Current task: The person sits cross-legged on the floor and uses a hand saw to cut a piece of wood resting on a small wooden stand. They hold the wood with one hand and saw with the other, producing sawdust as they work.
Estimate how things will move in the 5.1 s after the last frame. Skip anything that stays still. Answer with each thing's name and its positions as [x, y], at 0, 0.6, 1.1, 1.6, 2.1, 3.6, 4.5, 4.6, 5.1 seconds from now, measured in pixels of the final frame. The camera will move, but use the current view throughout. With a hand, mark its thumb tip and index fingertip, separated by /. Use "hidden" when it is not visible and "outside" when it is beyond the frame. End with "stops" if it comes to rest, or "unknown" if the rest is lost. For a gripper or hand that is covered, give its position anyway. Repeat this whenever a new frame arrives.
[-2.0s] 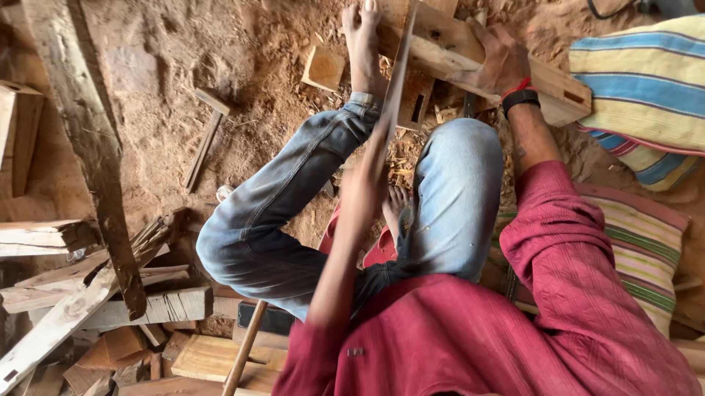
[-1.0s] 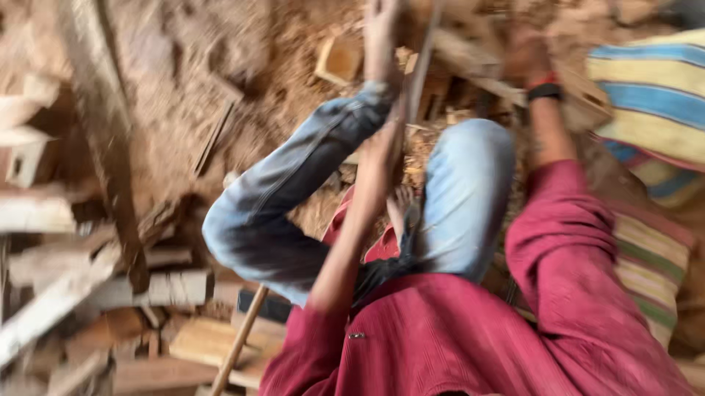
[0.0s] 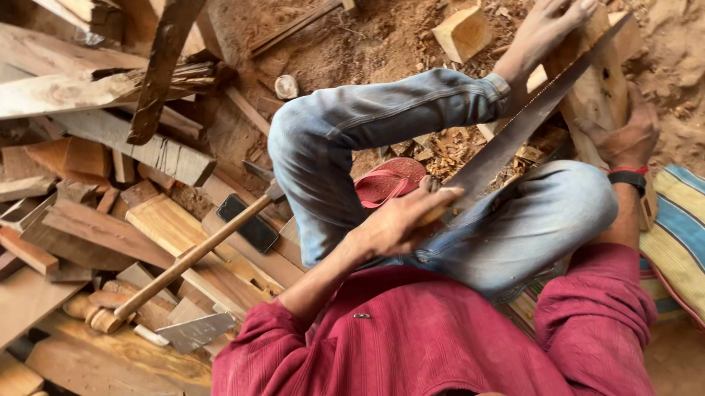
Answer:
hand saw: [512, 132] [553, 108] [509, 132] [512, 133] [515, 133] [458, 163] [593, 55] [602, 52] [555, 89]
long wooden beam with mortise slots: [600, 105] [601, 114] [599, 112] [600, 118] [593, 120] [589, 132] stops
left hand: [434, 226]/[452, 189] [469, 191]/[502, 153] [445, 211]/[466, 176] [439, 218]/[461, 183] [442, 212]/[461, 178] [380, 234]/[402, 207] [526, 110]/[564, 69] [541, 99]/[580, 56] [494, 144]/[528, 110]
right hand: [581, 124]/[627, 92] [573, 121]/[623, 107] [566, 128]/[626, 81] [563, 123]/[623, 87] [564, 121]/[620, 90] [561, 122]/[617, 88] [576, 123]/[619, 91] [578, 121]/[621, 88] [556, 124]/[612, 96]

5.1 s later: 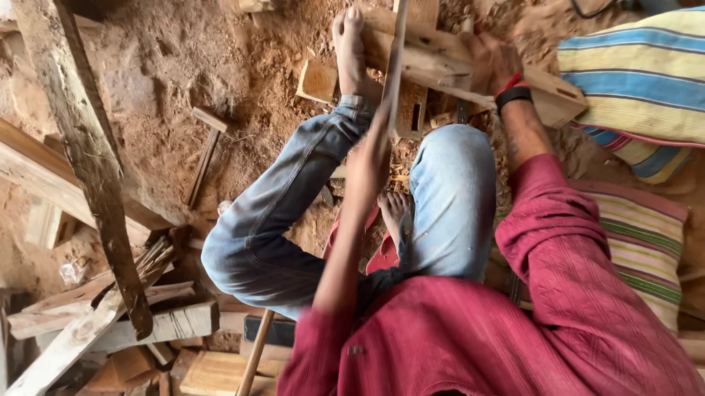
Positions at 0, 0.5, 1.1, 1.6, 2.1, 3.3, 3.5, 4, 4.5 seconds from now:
hand saw: [392, 77] [379, 155] [379, 162] [392, 81] [401, 31] [377, 140] [399, 21] [375, 154] [373, 152]
long wooden beam with mortise slots: [468, 68] [465, 63] [468, 67] [468, 63] [470, 65] [469, 66] [469, 68] [473, 54] [472, 62]
left hand: [389, 143]/[385, 106] [371, 254]/[365, 225] [370, 264]/[365, 236] [382, 144]/[384, 97] [391, 101]/[386, 55] [373, 236]/[366, 205] [389, 87]/[386, 36] [364, 271]/[354, 244] [364, 271]/[350, 238]
right hand: [440, 81]/[463, 30] [437, 81]/[461, 28] [445, 71]/[463, 33] [454, 53]/[464, 20] [457, 48]/[465, 21] [444, 72]/[462, 24] [444, 71]/[462, 24] [441, 62]/[465, 7] [447, 75]/[457, 15]

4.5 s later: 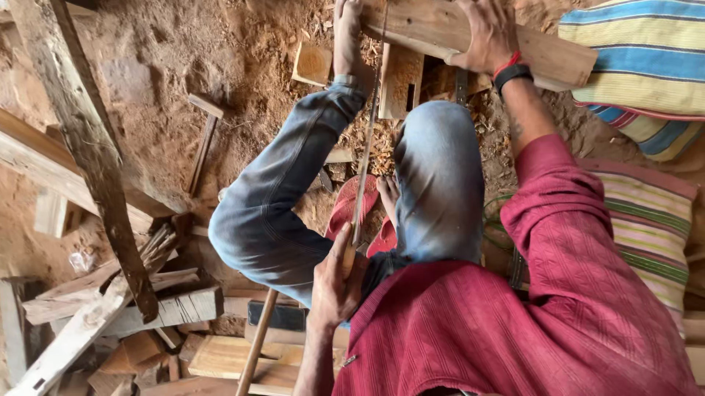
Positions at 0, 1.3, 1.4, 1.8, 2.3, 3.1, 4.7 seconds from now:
hand saw: [369, 132] [390, 18] [382, 62] [387, 33] [370, 137] [377, 89] outside
left hand: [363, 252]/[348, 219] [390, 78]/[379, 43] [381, 144]/[368, 111] [383, 100]/[374, 62] [360, 249]/[351, 223] [372, 181]/[362, 147] [389, 35]/[386, 0]
right hand: [446, 54]/outside [445, 54]/outside stops

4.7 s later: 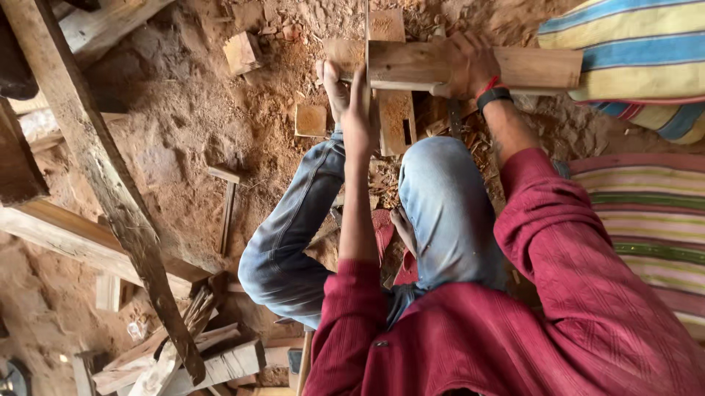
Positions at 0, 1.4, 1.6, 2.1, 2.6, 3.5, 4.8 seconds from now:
hand saw: [367, 49] [369, 40] [355, 119] [359, 70] [366, 185] [366, 65] [356, 181]
left hand: [370, 90]/[358, 67] [369, 97]/[364, 70] [365, 185]/[350, 161] [367, 119]/[354, 86] [373, 275]/[363, 249] [367, 96]/[352, 73] [368, 252]/[349, 227]

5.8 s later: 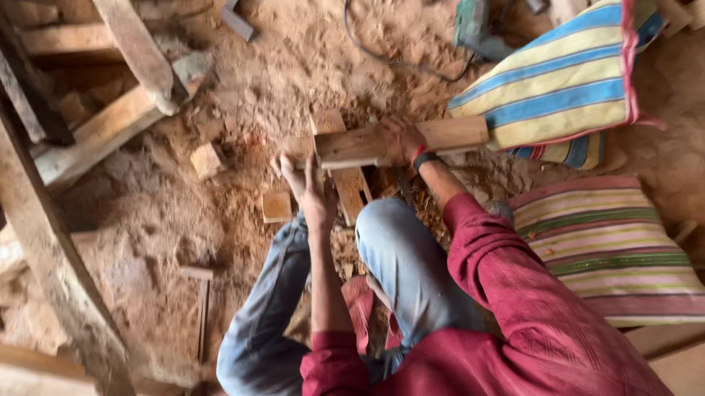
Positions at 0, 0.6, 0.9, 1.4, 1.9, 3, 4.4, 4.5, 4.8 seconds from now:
hand saw: [315, 148] [315, 143] [330, 256] [314, 146] [320, 203] [340, 237] [331, 260] stops
left hand: [328, 188]/[312, 164] [316, 172]/[309, 154] [350, 332]/[332, 307] [327, 165]/[306, 145] [336, 253]/[318, 225] [373, 314]/[349, 295] [358, 322]/[335, 301] stops
right hand: [373, 162]/[370, 116] [375, 162]/[372, 124] [372, 164]/[362, 123] [369, 159]/[371, 112] [373, 166]/[369, 124] [373, 152]/[364, 108] [378, 151]/[364, 121] [376, 159]/[366, 124] [392, 156]/[370, 137]

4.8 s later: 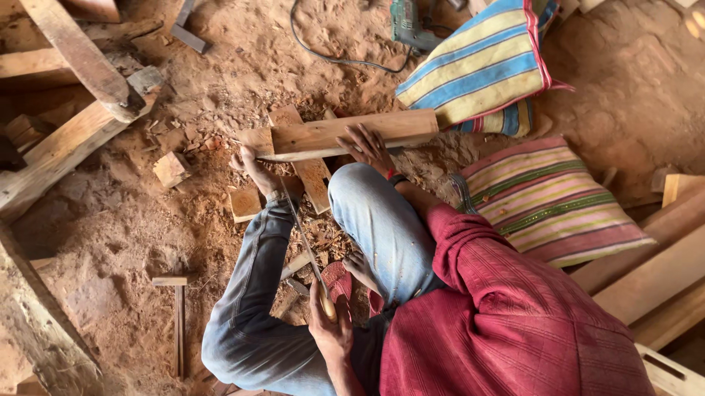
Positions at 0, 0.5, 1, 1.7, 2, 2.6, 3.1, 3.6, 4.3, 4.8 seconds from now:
hand saw: [306, 244] [307, 236] [308, 240] [308, 239] [308, 241] [309, 244] [311, 239] [313, 254] [311, 234] [315, 219]
left hand: [340, 299]/[314, 281] [344, 294]/[319, 275] [343, 293]/[318, 274] [342, 295]/[317, 275] [342, 295]/[316, 277] [342, 296]/[315, 276] [345, 300]/[318, 279] [345, 318]/[322, 301] [345, 314]/[323, 293] [354, 300]/[333, 282]
right hand: [349, 143]/[325, 125] [342, 137]/[321, 122] [330, 169]/[331, 126] [326, 162]/[324, 122] [327, 168]/[327, 124] [329, 169]/[329, 125] [323, 153]/[301, 106] [322, 169]/[306, 116] [322, 166]/[304, 115] [324, 157]/[306, 114]

